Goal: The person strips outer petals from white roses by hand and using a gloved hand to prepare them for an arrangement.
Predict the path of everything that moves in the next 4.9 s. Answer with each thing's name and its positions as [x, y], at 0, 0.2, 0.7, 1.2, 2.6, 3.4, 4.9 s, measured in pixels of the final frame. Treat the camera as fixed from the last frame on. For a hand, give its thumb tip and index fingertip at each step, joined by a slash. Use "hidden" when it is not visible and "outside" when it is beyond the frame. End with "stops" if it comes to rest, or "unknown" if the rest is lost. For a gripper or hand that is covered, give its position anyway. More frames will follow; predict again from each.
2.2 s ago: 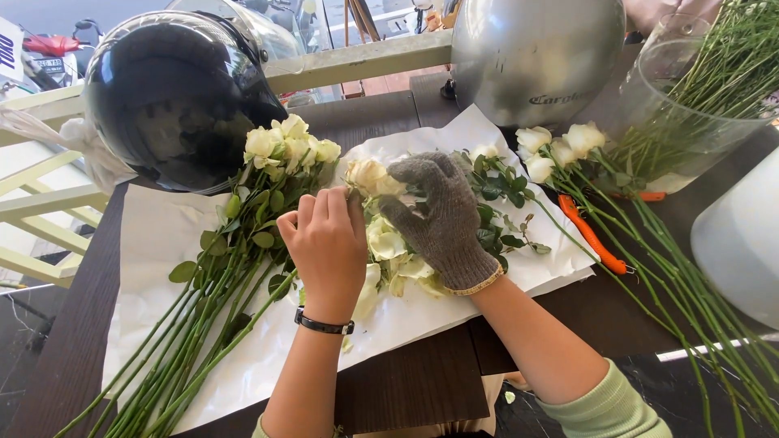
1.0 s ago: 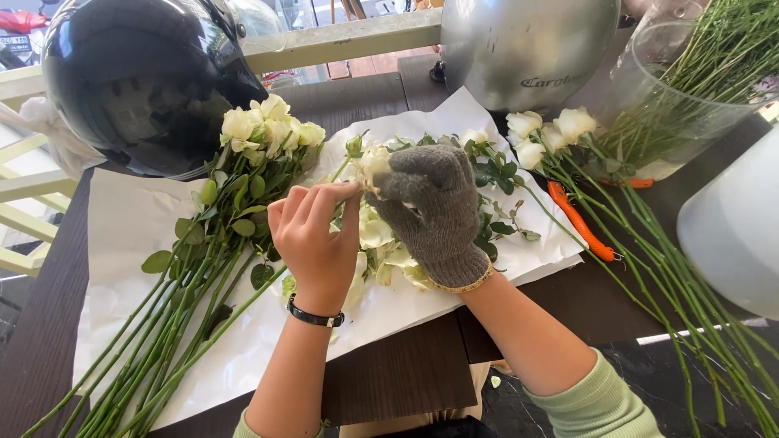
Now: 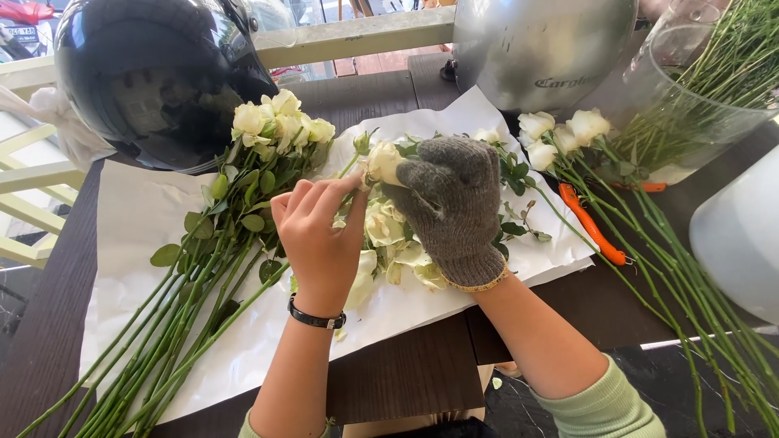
left hand: [361, 183]/[364, 180] [358, 184]/[365, 184] [346, 176]/[347, 181] [361, 182]/[357, 187] [360, 185]/[351, 202] [343, 186]/[335, 193] [344, 187]/[347, 193]
right hand: [385, 185]/[397, 167] [383, 187]/[391, 176] [382, 184]/[402, 161] [381, 184]/[414, 158] [375, 184]/[386, 174] [406, 160]/[402, 147] [377, 193]/[374, 176]

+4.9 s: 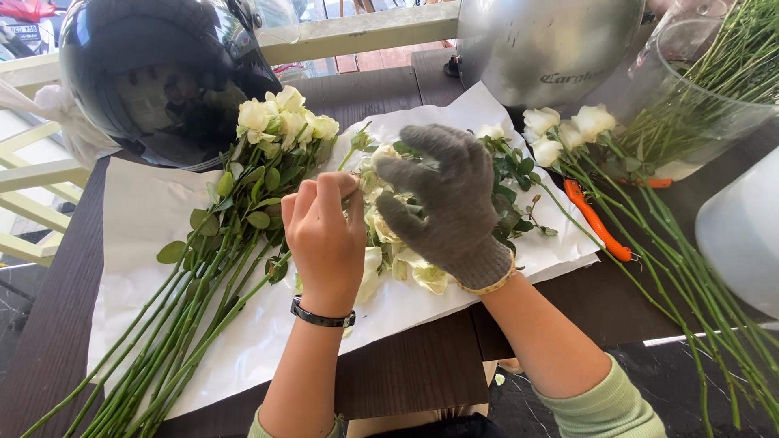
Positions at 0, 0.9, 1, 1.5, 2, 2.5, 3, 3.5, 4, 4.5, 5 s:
long-stemmed white rose: [270, 274] [267, 284] [264, 286] [257, 288] [261, 288] [232, 301] outside hidden outside outside hidden
left hand: [349, 184]/[353, 190] [360, 187]/[362, 199] [358, 187]/[358, 197] [355, 187]/[361, 194] [360, 187]/[361, 190] [315, 170]/[300, 143] unknown
right hand: [383, 189]/[379, 172] [414, 154]/[434, 135] [414, 154]/[441, 127] [386, 171]/[393, 170] [376, 183]/[376, 183] [401, 162]/[407, 138] outside outside outside/[555, 418] outside [722, 357]/[775, 306]

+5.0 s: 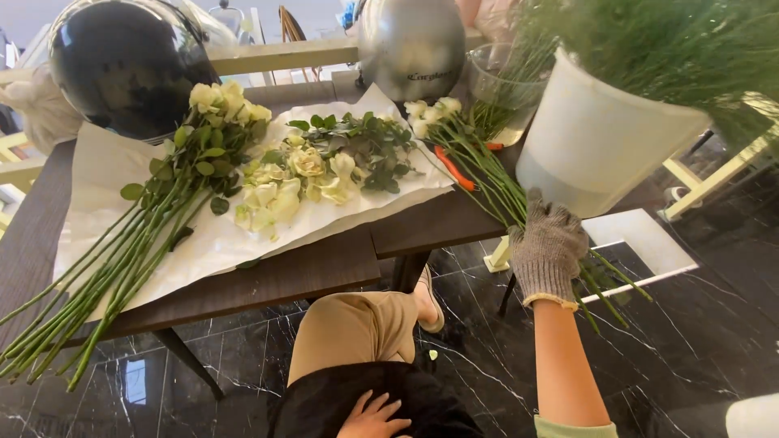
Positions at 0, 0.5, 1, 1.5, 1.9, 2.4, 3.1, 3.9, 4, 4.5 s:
long-stemmed white rose: hidden hidden hidden hidden hidden hidden hidden hidden [141, 222] [113, 192]
left hand: [414, 433]/[412, 419] [369, 385]/[378, 355] [366, 368]/[368, 375] [375, 339]/[375, 336] [366, 377]/[363, 382] [382, 365]/[378, 367] [190, 235]/[179, 219] [165, 248]/[140, 245] [157, 241]/[145, 240] [107, 220]/[109, 214]
right hand: [514, 231]/[535, 196] [529, 289]/[533, 283] [509, 298]/[515, 295] [489, 299]/[496, 297] [480, 306]/[484, 304] [477, 305]/[483, 304] [461, 311]/[459, 300] [438, 317]/[435, 305] stops

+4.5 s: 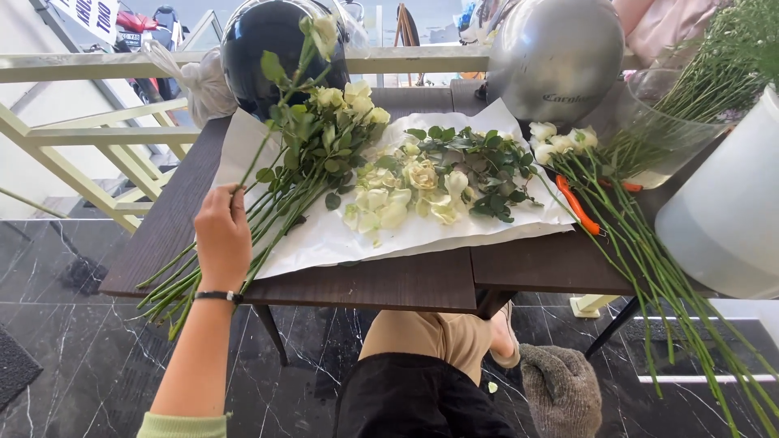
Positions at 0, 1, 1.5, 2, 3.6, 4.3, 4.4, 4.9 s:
long-stemmed white rose: [250, 173] [412, 220] [367, 225] [380, 248] [342, 265] [382, 259] [385, 259] [354, 238]
left hand: [241, 197]/[243, 191] [370, 281]/[389, 281] [327, 295]/[342, 288] [331, 321]/[341, 311] [339, 276]/[340, 283] [366, 276]/[375, 267] [371, 276]/[379, 268] [345, 244]/[351, 245]
right hand: [525, 363]/[522, 348] [445, 188]/[446, 175] [443, 174]/[459, 159] [421, 197]/[419, 193] unknown

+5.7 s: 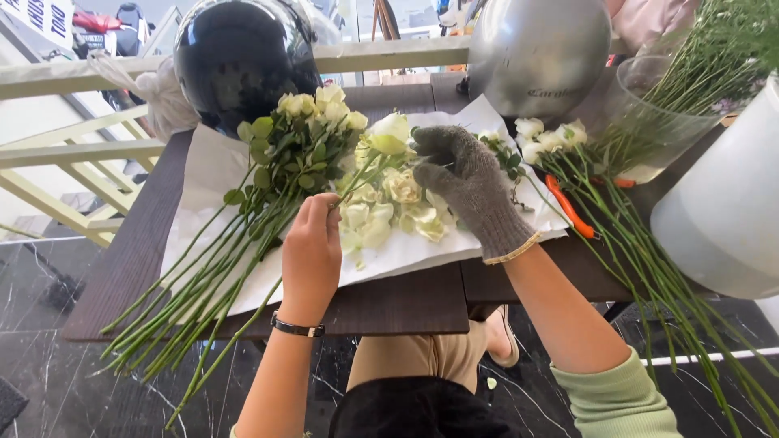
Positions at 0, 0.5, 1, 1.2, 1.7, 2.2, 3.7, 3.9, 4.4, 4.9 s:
long-stemmed white rose: [310, 241] [332, 219] [341, 203] [334, 208] [327, 216] [325, 215] [341, 228] [333, 227] [336, 227] [338, 235]
left hand: [334, 212]/[336, 204] [381, 165]/[376, 153] [394, 151]/[388, 152] [388, 155]/[382, 157] [384, 157]/[381, 168] [383, 161]/[389, 182] [396, 166]/[394, 167] [399, 163]/[396, 166] [398, 167]/[396, 169] [388, 162]/[385, 166]
right hand: [413, 161]/[415, 138] [402, 137]/[420, 127] [417, 135]/[423, 136] [412, 149]/[422, 154] [417, 147]/[422, 139] [414, 145]/[400, 148] [408, 157]/[405, 140] [410, 155]/[413, 147] [414, 140]/[426, 136] [433, 134]/[438, 133]

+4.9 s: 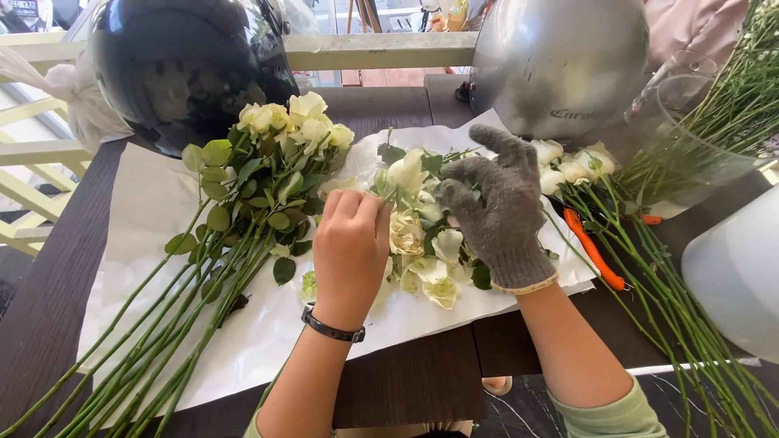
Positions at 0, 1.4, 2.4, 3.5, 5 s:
right hand: [447, 179]/[451, 175] [441, 184]/[451, 170] [426, 190]/[434, 147] [414, 197]/[431, 194] [417, 204]/[431, 187]

